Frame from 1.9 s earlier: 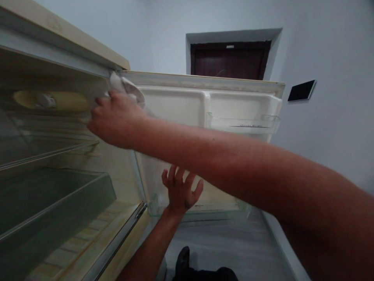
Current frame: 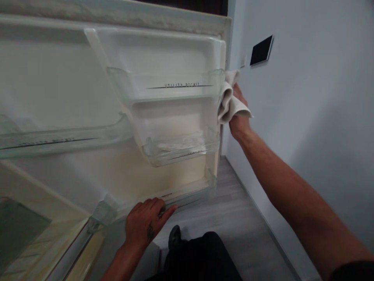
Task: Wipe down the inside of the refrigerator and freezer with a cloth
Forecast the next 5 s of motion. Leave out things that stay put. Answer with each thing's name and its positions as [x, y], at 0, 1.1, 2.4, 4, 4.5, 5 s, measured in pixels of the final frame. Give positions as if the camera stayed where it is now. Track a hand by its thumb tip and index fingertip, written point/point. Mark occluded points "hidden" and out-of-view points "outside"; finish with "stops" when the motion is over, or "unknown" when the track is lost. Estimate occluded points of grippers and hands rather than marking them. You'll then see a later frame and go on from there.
white cleaning cloth: [230, 100] [224, 167] [195, 208] [212, 200] [227, 146] [220, 66]
refrigerator door with clear shelves: [129, 121] [132, 125] [136, 125] [133, 128] [136, 126] [141, 126]
left hand: [174, 208]/[161, 213] [174, 208]/[160, 212] [173, 207]/[160, 213] [176, 207]/[164, 212] [178, 205]/[166, 209] [178, 201]/[167, 206]
right hand: [223, 93]/[220, 89] [220, 165]/[222, 162] [194, 194]/[192, 194] [208, 188]/[202, 187] [220, 142]/[215, 141] [227, 43]/[219, 48]

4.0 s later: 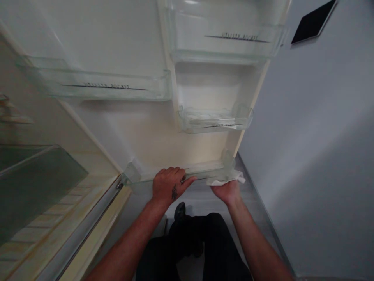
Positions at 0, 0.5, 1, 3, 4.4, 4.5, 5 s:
white cleaning cloth: [227, 179] [255, 126] [271, 25] [116, 132] [136, 162] [135, 158] [142, 156]
refrigerator door with clear shelves: [164, 94] [166, 93] [170, 95] [184, 95] [185, 103] [188, 99] [187, 97]
left hand: [193, 178]/[181, 181] [195, 176]/[183, 179] [196, 173]/[184, 176] [197, 172]/[188, 171] [193, 173]/[190, 166] [195, 174]/[190, 169] [189, 180]/[194, 172]
right hand: [224, 167]/[218, 166] [248, 120]/[240, 121] outside [127, 129]/[107, 116] [145, 165]/[143, 165] [141, 158]/[137, 158] [158, 162]/[151, 164]

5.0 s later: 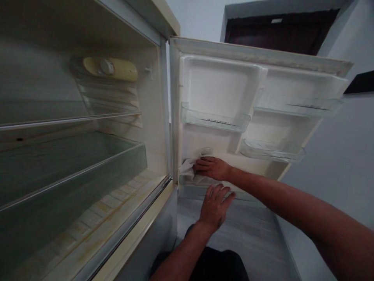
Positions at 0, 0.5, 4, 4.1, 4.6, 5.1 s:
white cleaning cloth: [192, 166] [187, 172] hidden [234, 177] [234, 178] [188, 145]
left hand: [228, 201]/[234, 194] [225, 210]/[228, 206] [214, 201]/[211, 193] stops
right hand: [202, 175]/[197, 175] [190, 182]/[187, 182] unknown

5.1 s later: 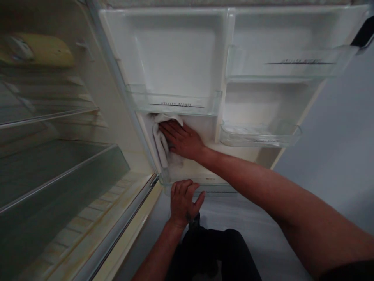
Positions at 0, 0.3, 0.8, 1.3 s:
white cleaning cloth: [165, 137] [177, 166] [81, 183] hidden
refrigerator door with clear shelves: [217, 109] [216, 110] [200, 112] [200, 112]
left hand: [202, 192]/[198, 186] [202, 193]/[199, 187] [96, 198]/[62, 173] outside
right hand: [172, 148]/[161, 134] [186, 167]/[182, 168] [123, 177]/[92, 192] [147, 240]/[136, 242]

